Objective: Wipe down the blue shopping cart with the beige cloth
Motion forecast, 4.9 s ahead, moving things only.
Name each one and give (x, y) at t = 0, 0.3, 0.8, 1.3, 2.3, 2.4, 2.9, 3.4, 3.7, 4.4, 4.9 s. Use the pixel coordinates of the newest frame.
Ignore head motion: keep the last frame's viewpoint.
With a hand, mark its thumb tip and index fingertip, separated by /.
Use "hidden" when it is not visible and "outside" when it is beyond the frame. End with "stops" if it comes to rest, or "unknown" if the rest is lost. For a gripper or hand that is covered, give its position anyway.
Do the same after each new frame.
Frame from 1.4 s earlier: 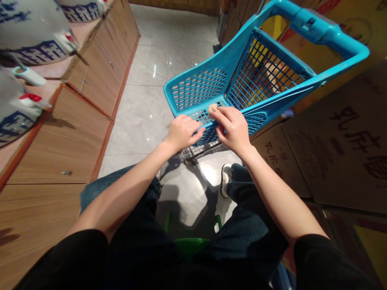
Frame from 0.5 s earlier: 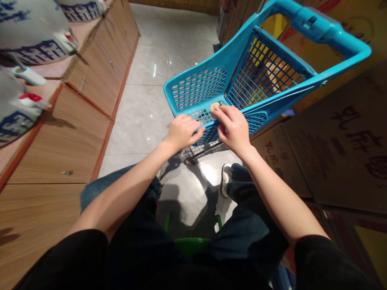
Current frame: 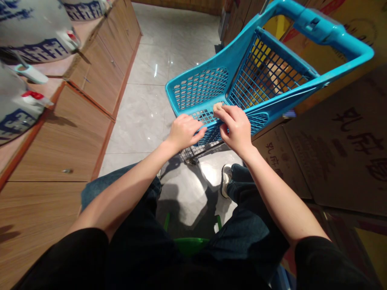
beige cloth: (218, 108) (221, 107) (226, 105) (228, 104) (220, 107) (223, 106) (221, 107) (228, 104) (219, 107) stops
right hand: (224, 124)/(212, 113) (227, 123)/(215, 111) (231, 122)/(220, 109) (233, 121)/(222, 109) (227, 122)/(215, 112) (229, 122)/(218, 110) (228, 123)/(216, 111) (234, 121)/(222, 109) (227, 123)/(214, 112) stops

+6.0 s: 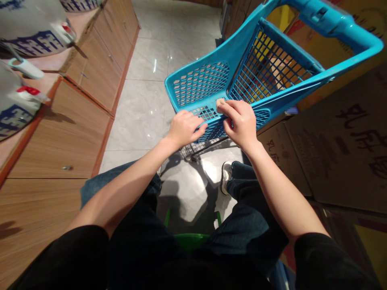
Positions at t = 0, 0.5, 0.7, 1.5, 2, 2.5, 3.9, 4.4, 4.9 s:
beige cloth: (220, 103) (221, 103) (221, 103) (216, 105) (217, 105) (223, 103) (227, 102) (226, 102) (232, 99)
right hand: (227, 120)/(215, 109) (228, 121)/(215, 108) (227, 120)/(215, 108) (224, 121)/(212, 110) (226, 121)/(214, 110) (230, 120)/(219, 108) (233, 118)/(222, 106) (231, 119)/(220, 106) (237, 117)/(226, 103)

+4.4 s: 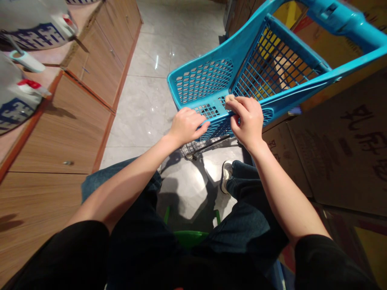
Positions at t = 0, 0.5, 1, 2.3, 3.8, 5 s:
beige cloth: (229, 100) (235, 97) (233, 98) (228, 101) (234, 97) (215, 102)
right hand: (234, 118)/(222, 104) (240, 116)/(229, 102) (238, 116)/(228, 102) (234, 118)/(222, 103) (238, 117)/(226, 101) (224, 124)/(210, 109)

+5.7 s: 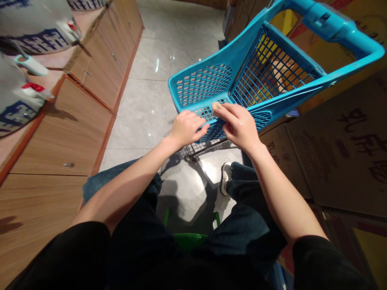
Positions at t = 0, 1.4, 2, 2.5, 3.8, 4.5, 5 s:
beige cloth: (216, 107) (219, 105) (216, 106) (216, 105) (233, 102) (220, 103) (229, 101)
left hand: (207, 126)/(201, 129) (207, 126)/(201, 129) (208, 125)/(201, 129) (208, 125)/(201, 129) (208, 125)/(200, 129) (204, 131)/(206, 122) (196, 135)/(185, 123)
right hand: (227, 124)/(212, 111) (226, 125)/(212, 111) (225, 127)/(211, 113) (224, 127)/(211, 112) (235, 120)/(224, 106) (225, 127)/(213, 112) (230, 125)/(220, 109)

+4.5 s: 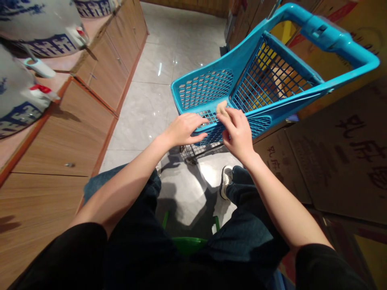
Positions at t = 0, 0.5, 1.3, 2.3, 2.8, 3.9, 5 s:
blue shopping cart: (250, 85) (249, 86) (233, 82) (218, 80) (213, 79) (197, 79) (203, 80)
beige cloth: (221, 107) (230, 105) (212, 112) (230, 103) (229, 107) (230, 105) (228, 111)
left hand: (205, 134)/(208, 125) (197, 137)/(187, 126) (208, 137)/(194, 129) (207, 135)/(197, 129) (205, 134)/(187, 126) (204, 129)/(190, 129) (205, 130)/(191, 131)
right hand: (226, 130)/(214, 116) (231, 128)/(221, 113) (222, 131)/(208, 120) (234, 122)/(224, 110) (233, 127)/(220, 119) stops

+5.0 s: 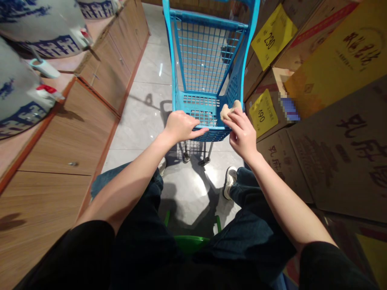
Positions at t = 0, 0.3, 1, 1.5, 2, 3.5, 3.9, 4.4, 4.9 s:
beige cloth: (230, 111) (237, 104) (228, 113) (228, 112) (227, 113) (233, 110) stops
right hand: (234, 129)/(221, 120) (239, 126)/(231, 112) (237, 131)/(223, 122) (236, 129)/(223, 120) (237, 128)/(224, 121) (241, 127)/(231, 111) (241, 126)/(232, 111) (242, 125)/(234, 109) (241, 126)/(232, 112)

